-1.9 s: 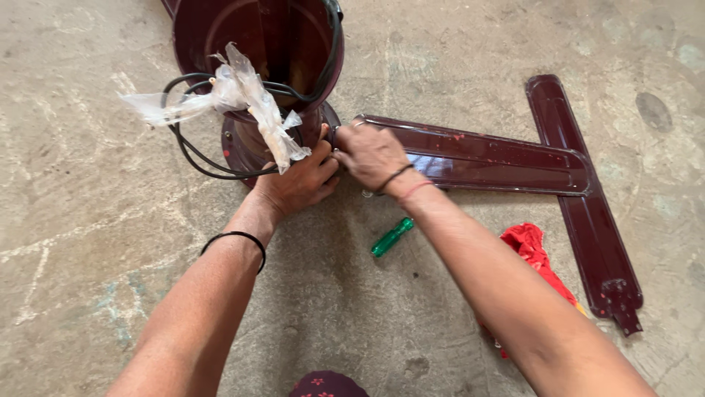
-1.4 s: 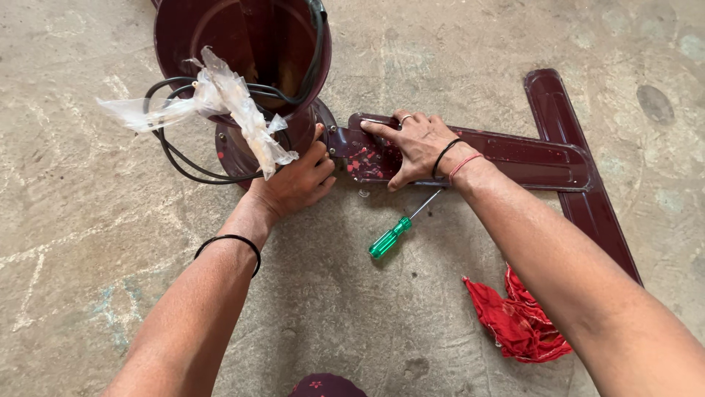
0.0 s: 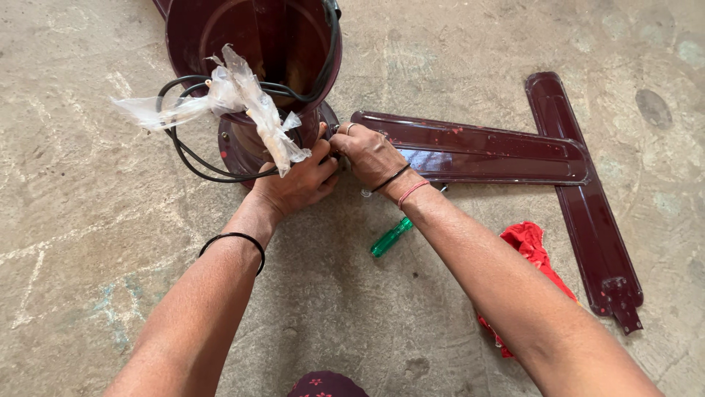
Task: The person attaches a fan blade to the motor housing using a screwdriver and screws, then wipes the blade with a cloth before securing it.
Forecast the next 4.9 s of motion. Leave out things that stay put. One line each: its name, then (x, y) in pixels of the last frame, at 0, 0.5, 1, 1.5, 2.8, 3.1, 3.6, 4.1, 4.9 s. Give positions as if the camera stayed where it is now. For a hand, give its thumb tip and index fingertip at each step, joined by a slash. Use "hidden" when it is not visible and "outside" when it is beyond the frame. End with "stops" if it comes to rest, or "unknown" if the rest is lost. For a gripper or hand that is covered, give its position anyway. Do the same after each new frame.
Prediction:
maroon fan blade with red specks: (468, 152) (468, 152) (468, 152) (468, 152) (468, 152) (468, 152) (468, 152) (468, 152) (486, 174)
maroon fan motor housing with downrod: (270, 105) (268, 105) (266, 102) (266, 103) (269, 105) (265, 116) (274, 109) (267, 121) (280, 102)
small metal screw: (333, 131) hidden hidden hidden hidden hidden hidden hidden (426, 206)
left hand: (334, 176)/(328, 162) (335, 176)/(329, 162) (335, 173)/(328, 160) (336, 174)/(330, 161) (331, 176)/(325, 163) (332, 183)/(325, 169) (331, 181)/(329, 164) (336, 186)/(335, 169) (312, 198)/(326, 155)
right hand: (345, 150)/(334, 146) (341, 148)/(340, 142) (345, 155)/(338, 139) (340, 148)/(338, 139) (337, 135)/(349, 137) (352, 119)/(354, 130) (407, 62)/(397, 65) (367, 163)/(361, 158) (385, 204)/(362, 135)

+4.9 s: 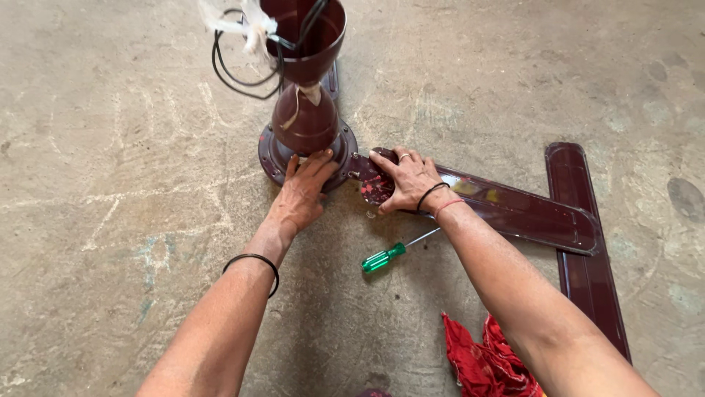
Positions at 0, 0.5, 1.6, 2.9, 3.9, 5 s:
maroon fan blade with red specks: (479, 204) (496, 217) (502, 229) (479, 223) (479, 215) (469, 218)
left hand: (320, 199)/(337, 163) (319, 199)/(332, 163) (374, 184)/(375, 176) (349, 160)/(341, 152) (331, 171)/(273, 135) (327, 177)/(267, 140)
right hand: (383, 216)/(371, 153) (404, 227)/(391, 166) (397, 238)/(396, 178) (358, 159)/(360, 161) (358, 149)/(362, 152) (354, 153)/(352, 145)

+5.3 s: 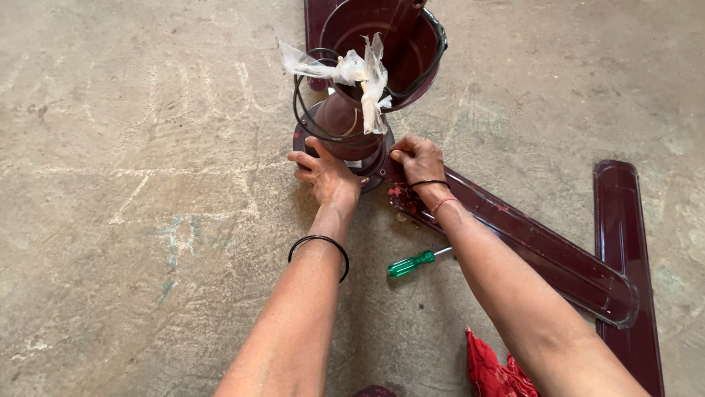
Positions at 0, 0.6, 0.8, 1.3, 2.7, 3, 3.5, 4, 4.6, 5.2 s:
maroon fan blade with red specks: (515, 240) (513, 240) (513, 236) (511, 237) (533, 257) (530, 258) (531, 253) (535, 261) (533, 258) (540, 252)
maroon fan motor housing with downrod: (350, 116) (347, 117) (345, 117) (344, 117) (355, 98) stops
small metal screw: hidden hidden hidden hidden (398, 177) (403, 174) (401, 175) hidden hidden (413, 215)
left hand: (365, 182)/(308, 139) (357, 186)/(301, 140) (353, 184)/(298, 143) (354, 185)/(300, 140) (399, 158)/(385, 169) (400, 172)/(396, 173) (399, 171)/(399, 174) (407, 177)/(395, 185) (411, 229)/(410, 220) (373, 204)/(375, 207)
right hand: (394, 154)/(393, 149) (391, 157)/(390, 151) (390, 155)/(393, 154) (384, 217)/(402, 145) (416, 248)/(414, 175) (415, 251)/(413, 177) (417, 255)/(413, 177) (421, 249)/(420, 175) (418, 243)/(422, 172) (431, 233)/(440, 161)

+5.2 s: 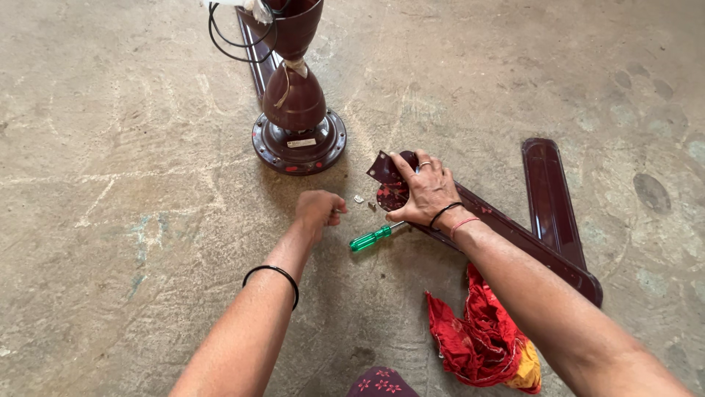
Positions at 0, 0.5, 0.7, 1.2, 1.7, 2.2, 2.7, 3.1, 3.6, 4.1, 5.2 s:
maroon fan blade with red specks: (487, 226) (465, 201) (457, 198) (536, 268) (613, 378) (605, 365) (629, 371) outside outside outside outside
red and yellow cloth: (480, 336) (480, 336) (480, 336) (480, 336) (480, 336) (480, 336) (469, 313) outside outside outside outside
left hand: (338, 202)/(340, 204) (330, 150)/(325, 168) (340, 118)/(335, 159) (479, 158)/(463, 177) (642, 258)/(643, 271) (621, 256)/(629, 264) (647, 259)/(650, 286) outside/(699, 320) outside outside outside
right hand: (391, 221)/(392, 154) (368, 210)/(356, 141) (366, 181)/(376, 105) (449, 216)/(495, 142) (561, 319)/(659, 270) (494, 335)/(500, 324) (453, 306)/(452, 286) outside outside outside outside

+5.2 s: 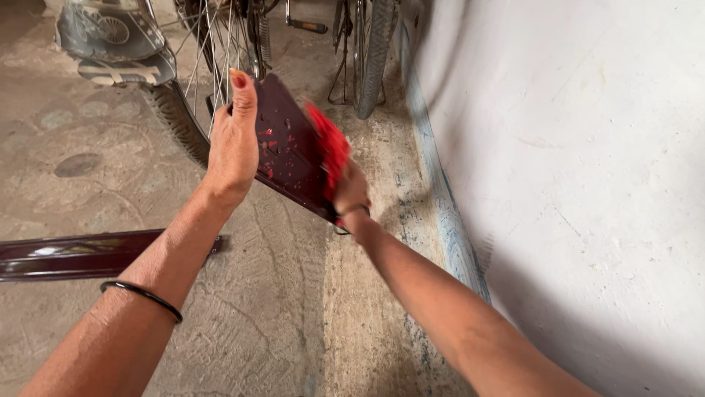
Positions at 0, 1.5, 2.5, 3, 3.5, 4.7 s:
maroon fan blade with red specks: (291, 154) (311, 158) (310, 178) (308, 182) (242, 134) (269, 158)
red and yellow cloth: (331, 149) (350, 173) (329, 84) (279, 111) (204, 79) (329, 207)
left hand: (240, 82)/(249, 100) (291, 92)/(291, 87) (294, 113)/(295, 96) (268, 92)/(249, 84) (186, 64)/(209, 66) (221, 91)/(233, 102)
right hand: (350, 161)/(335, 166) (355, 144)/(349, 150) (345, 43)/(323, 51) (277, 94)/(293, 81) (226, 68)/(232, 83) (323, 192)/(330, 193)

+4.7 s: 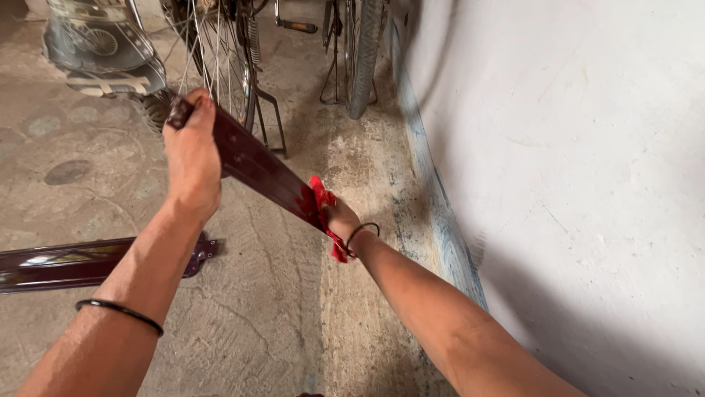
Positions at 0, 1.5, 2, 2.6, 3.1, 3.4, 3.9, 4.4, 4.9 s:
maroon fan blade with red specks: (259, 168) (240, 177) (242, 176) (237, 178) (247, 183) (239, 167) (220, 193) (81, 256) (16, 305)
red and yellow cloth: (324, 212) (248, 143) (306, 206) (293, 197) (313, 208) (256, 163) (221, 195) (188, 225) (177, 234)
left hand: (207, 102)/(220, 113) (189, 106)/(218, 111) (183, 111)/(211, 124) (182, 120)/(192, 128) (190, 109)/(193, 135) (217, 115)/(204, 137) (127, 130)/(87, 154) outside outside
right hand: (318, 197)/(325, 197) (257, 164)/(258, 152) (295, 188)/(296, 186) (284, 194)/(286, 174) (316, 228)/(327, 220) (258, 195)/(270, 175) (266, 218)/(273, 199) (178, 266)/(175, 233) outside/(6, 264)

